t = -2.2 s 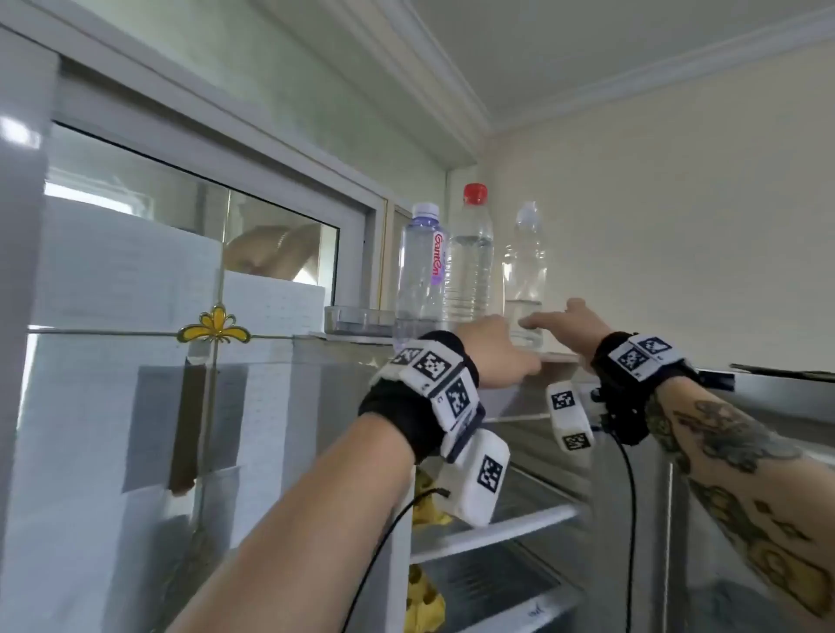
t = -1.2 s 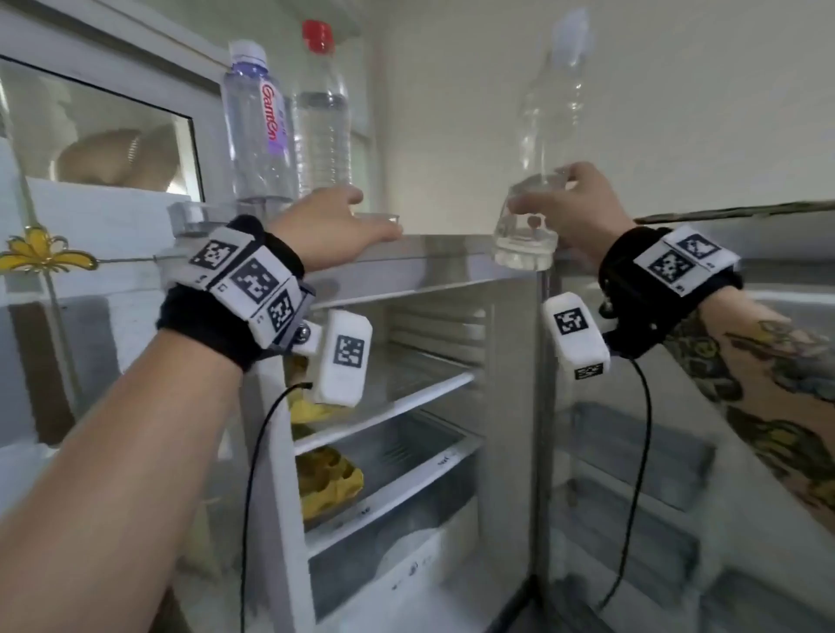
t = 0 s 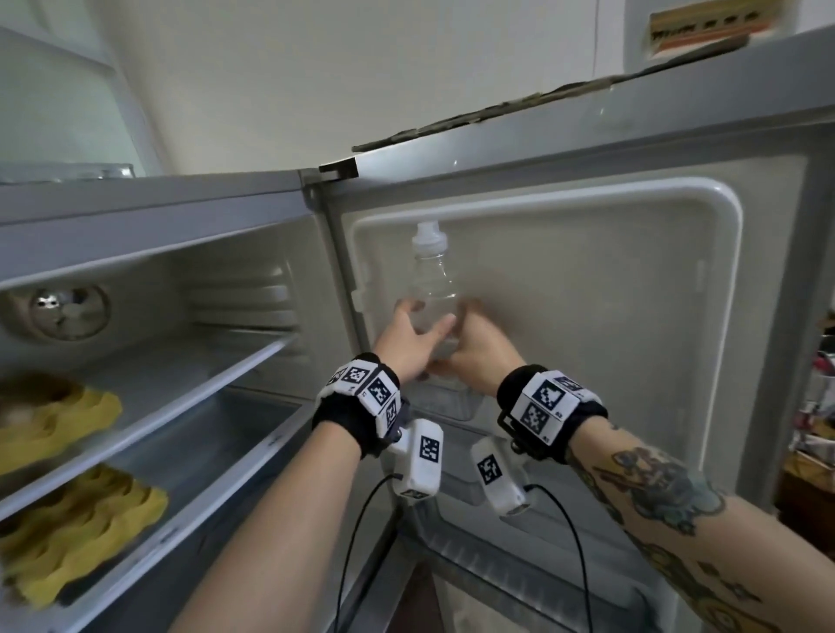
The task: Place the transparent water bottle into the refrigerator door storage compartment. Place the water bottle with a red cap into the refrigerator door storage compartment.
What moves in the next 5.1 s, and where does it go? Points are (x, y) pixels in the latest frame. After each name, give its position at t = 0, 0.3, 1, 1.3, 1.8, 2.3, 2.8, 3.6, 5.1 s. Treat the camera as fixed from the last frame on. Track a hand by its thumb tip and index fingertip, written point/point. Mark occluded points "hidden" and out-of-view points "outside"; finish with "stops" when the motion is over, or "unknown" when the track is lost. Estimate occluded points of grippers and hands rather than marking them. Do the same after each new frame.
water bottle with red cap: outside outside outside outside outside outside outside (22, 10) (411, 305)
left hand: (455, 314)/(426, 305) (449, 311)/(429, 301) (467, 323)/(429, 308) (454, 327)/(412, 317) (330, 323)/(302, 306) outside outside outside (425, 312)/(386, 293)
right hand: (423, 363)/(449, 318) (442, 350)/(467, 301) (473, 366)/(477, 326) (465, 369)/(477, 311) (350, 349)/(374, 281) outside outside outside/(33, 102) (437, 345)/(475, 302)

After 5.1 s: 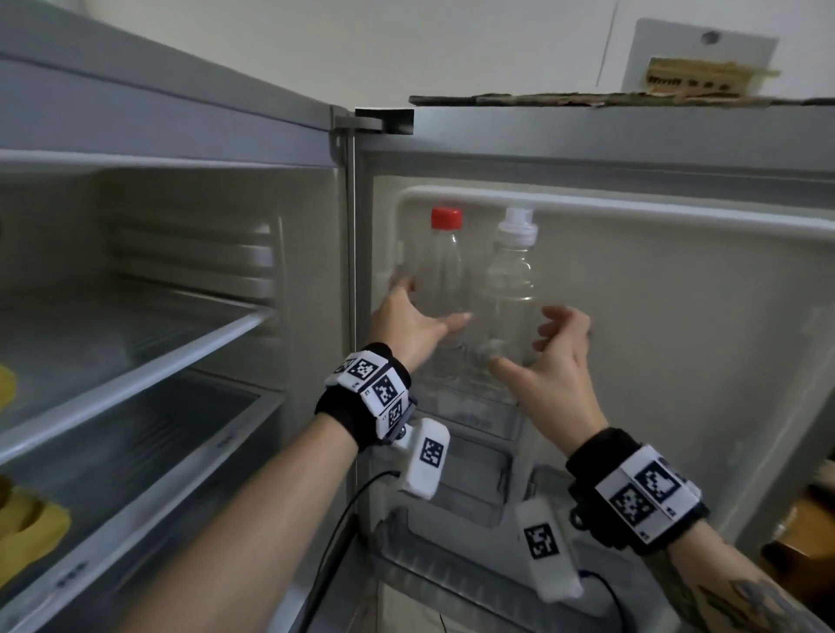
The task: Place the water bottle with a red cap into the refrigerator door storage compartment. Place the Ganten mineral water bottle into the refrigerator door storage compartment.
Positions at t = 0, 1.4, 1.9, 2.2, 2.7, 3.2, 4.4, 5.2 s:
clear bottle with white sport cap: (505, 311) (514, 306) (518, 306) (534, 305) stops
water bottle with red cap: (441, 300) (456, 298) (457, 297) (446, 265) stops
Ganten mineral water bottle: hidden hidden hidden hidden hidden hidden (412, 270) (415, 290)
left hand: (471, 314)/(412, 281) (483, 366)/(428, 318) (477, 363)/(426, 318) (478, 359)/(420, 301) (391, 271)/(332, 222) unknown
right hand: (489, 356)/(538, 312) (495, 361)/(529, 319) (498, 360)/(527, 325) (500, 360)/(541, 314) (405, 302)/(439, 236) outside (494, 342)/(514, 313) (492, 378)/(529, 335)

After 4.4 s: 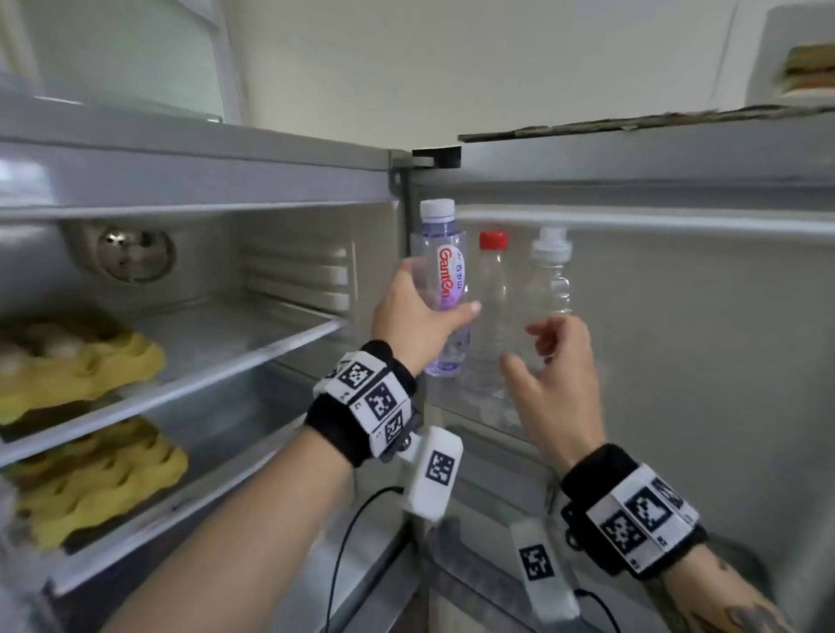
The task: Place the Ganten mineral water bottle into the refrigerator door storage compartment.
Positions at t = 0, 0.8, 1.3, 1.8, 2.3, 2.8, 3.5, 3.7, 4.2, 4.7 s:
Ganten mineral water bottle: (441, 287) (450, 307) (479, 309) (492, 308) stops
left hand: (480, 305)/(433, 270) (483, 328)/(441, 293) (515, 328)/(470, 298) (523, 335)/(479, 301) (523, 334)/(471, 300) (520, 338)/(469, 302) (521, 337)/(478, 313) (522, 337)/(476, 317) (517, 345)/(473, 327) (506, 382)/(468, 348)
right hand: (508, 356)/(528, 329) (520, 394)/(568, 356) (518, 394)/(568, 355) (521, 394)/(574, 349) (522, 393)/(572, 349) (520, 394)/(572, 352) (518, 392)/(574, 351) (519, 392)/(575, 351) (520, 394)/(574, 353) (520, 393)/(569, 356)

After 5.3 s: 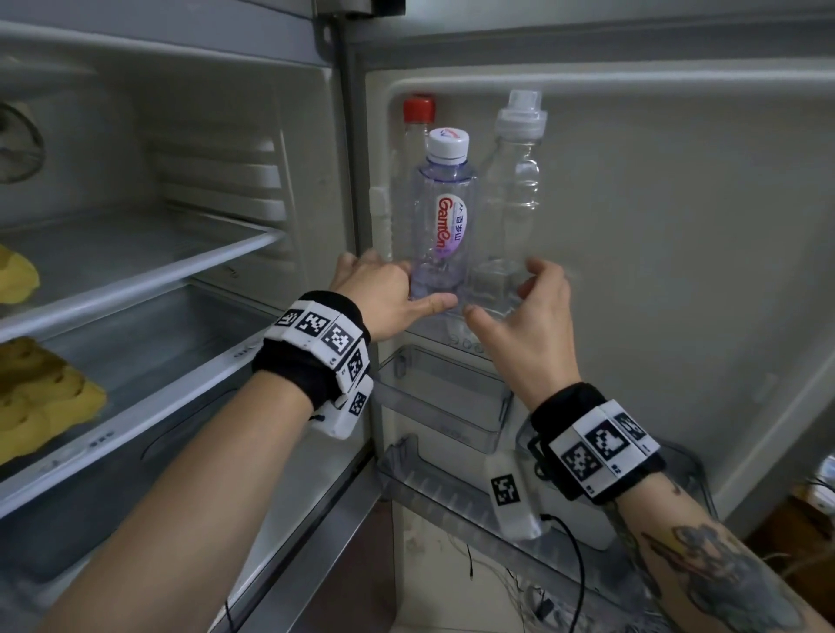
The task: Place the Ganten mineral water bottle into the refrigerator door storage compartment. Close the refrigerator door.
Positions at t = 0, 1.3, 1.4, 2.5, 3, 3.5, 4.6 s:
refrigerator door: (590, 268) (590, 268) (590, 268) (590, 268) (590, 268) (590, 268) (593, 403)
left hand: (458, 297)/(425, 283) (469, 251)/(422, 253) (467, 256)/(420, 255) (460, 274)/(416, 286) (521, 361)/(495, 351) (784, 505)/(743, 424) outside/(687, 556)
right hand: (472, 303)/(529, 257) (477, 270)/(529, 264) (477, 269)/(531, 243) (491, 301)/(523, 253) (602, 347)/(640, 301) outside outside

